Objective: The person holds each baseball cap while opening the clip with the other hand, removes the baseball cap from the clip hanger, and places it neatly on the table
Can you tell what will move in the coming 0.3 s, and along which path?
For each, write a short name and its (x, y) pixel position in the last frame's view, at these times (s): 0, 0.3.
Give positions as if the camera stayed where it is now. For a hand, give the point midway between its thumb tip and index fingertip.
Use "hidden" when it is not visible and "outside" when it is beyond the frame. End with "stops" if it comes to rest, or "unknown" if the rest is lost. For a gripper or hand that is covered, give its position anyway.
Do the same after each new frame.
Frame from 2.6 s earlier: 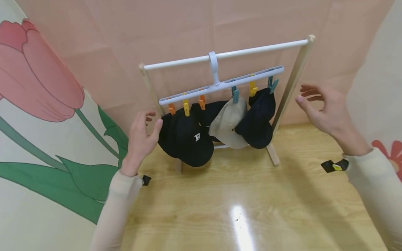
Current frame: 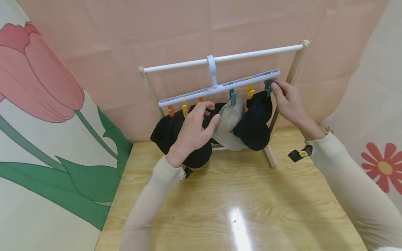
left hand: (225, 111) (238, 114)

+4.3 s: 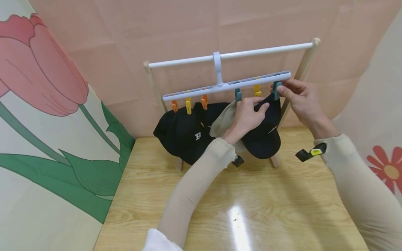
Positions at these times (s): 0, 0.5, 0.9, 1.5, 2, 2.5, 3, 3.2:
navy baseball cap with white letter R: (264, 128) (264, 127) (264, 128) (264, 129) (264, 134) (264, 137) (262, 141) (262, 142)
left hand: (277, 101) (277, 100) (277, 101) (278, 103) (278, 107) (276, 111) (275, 115) (274, 117)

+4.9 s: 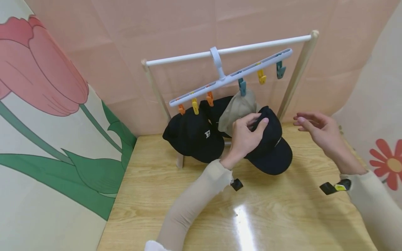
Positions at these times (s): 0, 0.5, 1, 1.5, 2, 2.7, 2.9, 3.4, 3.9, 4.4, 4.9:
navy baseball cap with white letter R: (269, 142) (270, 145) (269, 145) (269, 146) (268, 149) (268, 155) (267, 157) (259, 160) (253, 164) (245, 165) (236, 166)
left hand: (273, 118) (274, 120) (271, 122) (270, 124) (269, 128) (262, 137) (258, 139) (246, 143) (239, 148) (228, 149) (217, 152)
right hand: (305, 118) (306, 137) (299, 153) (298, 156) (298, 157) (303, 156) (301, 156) (295, 156) (289, 158) (282, 158) (272, 159)

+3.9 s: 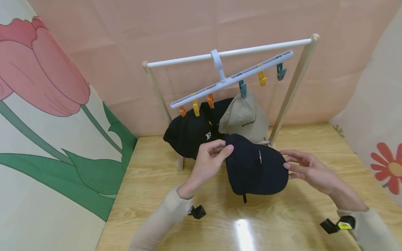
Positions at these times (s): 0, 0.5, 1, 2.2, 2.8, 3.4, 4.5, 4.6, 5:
navy baseball cap with white letter R: (254, 166) (246, 167) (236, 168) (221, 173) (212, 178) (201, 180) (186, 185) stops
left hand: (240, 150) (229, 151) (218, 154) (204, 159) (195, 164) (182, 165) (167, 169) (167, 170) (169, 173)
right hand: (290, 160) (283, 160) (273, 161) (256, 167) (248, 170) (238, 172) (225, 181) stops

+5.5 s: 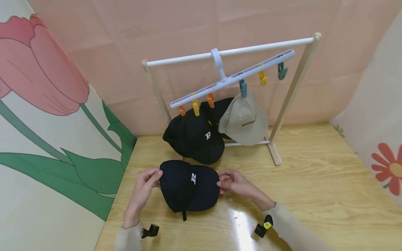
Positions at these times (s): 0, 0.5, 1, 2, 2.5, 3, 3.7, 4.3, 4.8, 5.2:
navy baseball cap with white letter R: (188, 186) (190, 187) (191, 188) (191, 189) (191, 189) (191, 191) (191, 194) stops
left hand: (170, 174) (172, 176) (173, 177) (175, 177) (174, 179) (173, 183) (173, 186) (173, 184) (171, 181) (167, 175)

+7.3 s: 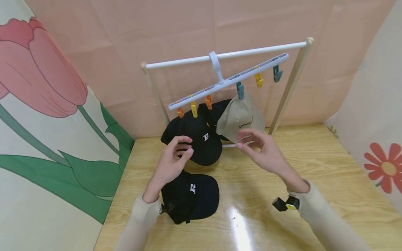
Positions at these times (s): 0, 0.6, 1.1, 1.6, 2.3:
left hand: (199, 145) (208, 138) (217, 132) (220, 125) (231, 117)
right hand: (246, 141) (248, 129) (251, 115) (253, 103) (252, 94)

